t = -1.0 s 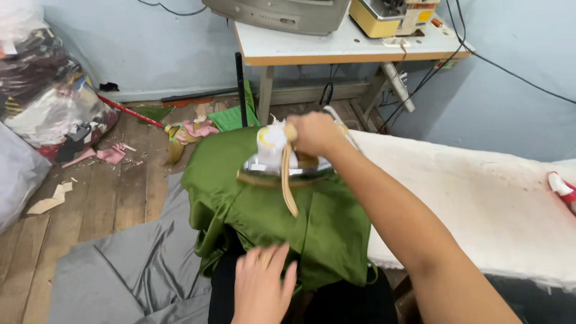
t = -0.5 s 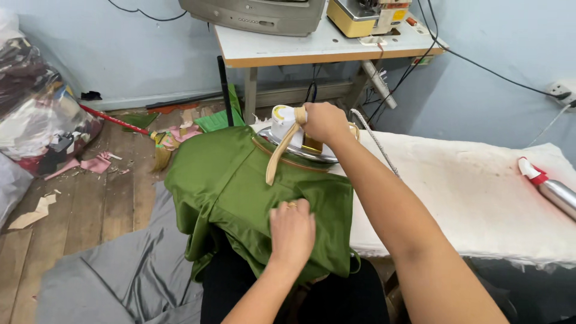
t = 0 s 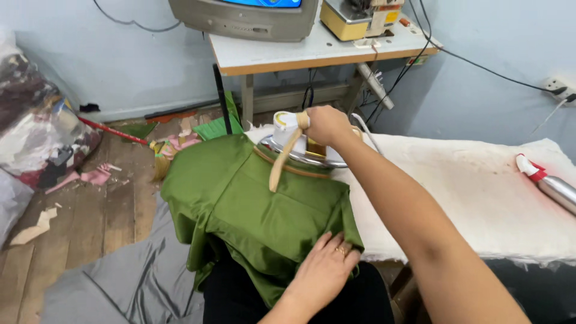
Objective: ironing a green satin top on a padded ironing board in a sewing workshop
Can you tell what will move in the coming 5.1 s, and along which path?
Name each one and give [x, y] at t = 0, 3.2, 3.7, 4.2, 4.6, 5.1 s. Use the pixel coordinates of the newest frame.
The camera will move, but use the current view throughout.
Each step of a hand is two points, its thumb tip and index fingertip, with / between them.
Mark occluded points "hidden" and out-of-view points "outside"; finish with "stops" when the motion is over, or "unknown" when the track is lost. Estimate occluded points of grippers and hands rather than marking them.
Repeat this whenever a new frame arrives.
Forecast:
white and chrome clothes iron: [308, 147] [229, 170] [314, 148] [417, 158] [422, 156] [422, 156]
green satin top: [259, 209] [247, 221] [247, 221] [247, 221] [247, 221] [235, 216]
right hand: [304, 130]/[308, 126] [236, 146]/[233, 139] [323, 130]/[326, 116] [429, 143]/[444, 132] [331, 136]/[335, 132] [234, 143]/[240, 143]

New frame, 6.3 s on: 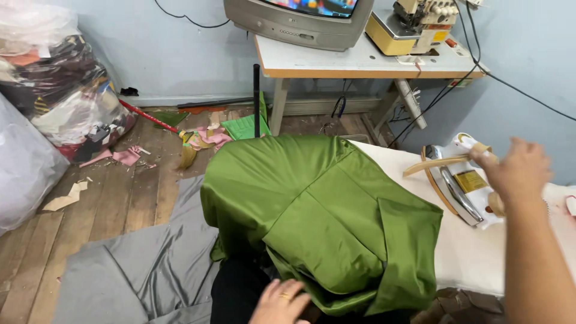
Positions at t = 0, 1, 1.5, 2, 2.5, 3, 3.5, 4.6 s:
white and chrome clothes iron: [468, 182] [298, 201] [280, 192] [279, 182] [284, 198] [316, 198] [289, 178] [279, 186]
left hand: outside/[307, 296] [265, 309]/[241, 281] [265, 310]/[240, 283] [270, 307]/[247, 278] [264, 311]/[238, 282] [265, 308]/[239, 282] [269, 307]/[245, 278] [265, 310]/[240, 282]
right hand: [471, 151]/[516, 140] [298, 189]/[303, 170] [294, 178]/[282, 162] [297, 163]/[290, 154] [300, 186]/[283, 168] [333, 187]/[319, 172] [302, 163]/[291, 157] [293, 171]/[284, 169]

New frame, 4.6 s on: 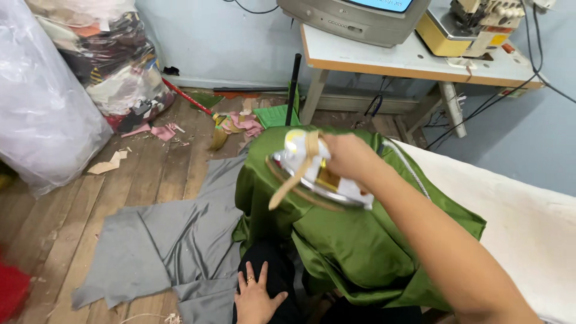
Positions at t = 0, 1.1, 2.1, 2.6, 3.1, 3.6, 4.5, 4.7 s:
white and chrome clothes iron: [320, 174] [360, 197] [384, 233] [367, 257] [412, 229] [408, 216] [416, 208] [412, 207]
right hand: [335, 161]/[326, 158] [364, 189]/[364, 171] [395, 230]/[391, 225] [383, 263]/[372, 238] [418, 216]/[424, 212] [427, 203]/[426, 199] [440, 199]/[426, 193] [438, 191]/[421, 188]

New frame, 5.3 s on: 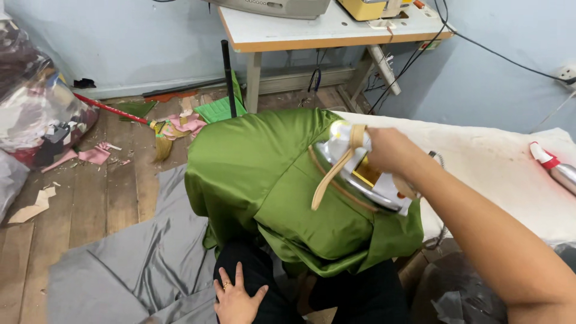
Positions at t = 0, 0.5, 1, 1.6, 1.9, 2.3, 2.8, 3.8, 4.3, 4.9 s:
white and chrome clothes iron: [362, 171] [359, 193] [338, 172] [357, 186] [367, 165] [359, 173] [354, 186] [358, 194] [326, 197] [274, 179]
right hand: [382, 155]/[365, 151] [372, 177]/[362, 174] [352, 164]/[335, 159] [374, 168]/[367, 167] [385, 147]/[372, 145] [376, 154]/[362, 153] [369, 165]/[358, 164] [368, 179]/[360, 175] [338, 187]/[330, 182] [284, 162]/[274, 156]

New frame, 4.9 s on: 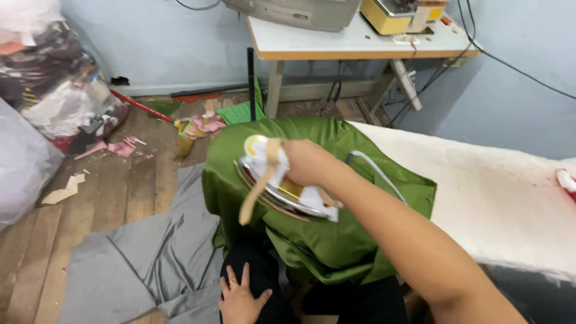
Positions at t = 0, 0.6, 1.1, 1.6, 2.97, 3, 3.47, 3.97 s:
white and chrome clothes iron: [284, 182] [283, 175] [325, 193] [287, 189] [495, 180] stops
green satin top: [313, 212] [313, 212] [313, 212] [313, 212] [318, 202] [317, 201] [299, 188] [288, 183]
left hand: [271, 290]/[245, 266] [272, 287]/[247, 264] [280, 287]/[258, 262] [270, 285]/[246, 266] [265, 229]/[268, 218] [266, 229]/[270, 218] [275, 240]/[279, 231] [223, 222]/[221, 222]
right hand: [296, 167]/[287, 160] [293, 156]/[284, 154] [338, 181]/[334, 179] [288, 174]/[282, 169] [365, 133]/[377, 125] [357, 131]/[370, 123] [333, 127]/[342, 124] [347, 104]/[349, 100]

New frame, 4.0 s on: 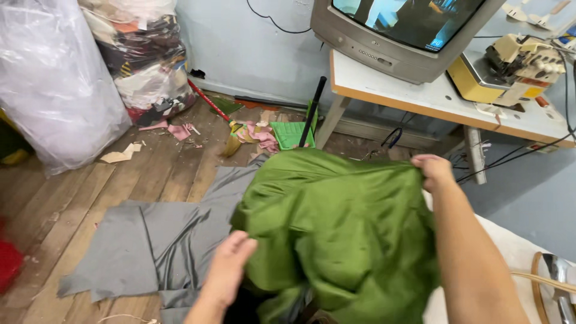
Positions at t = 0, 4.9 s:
white and chrome clothes iron: [556, 293] outside
green satin top: [335, 234] [367, 264]
right hand: [412, 162]/[415, 157] outside

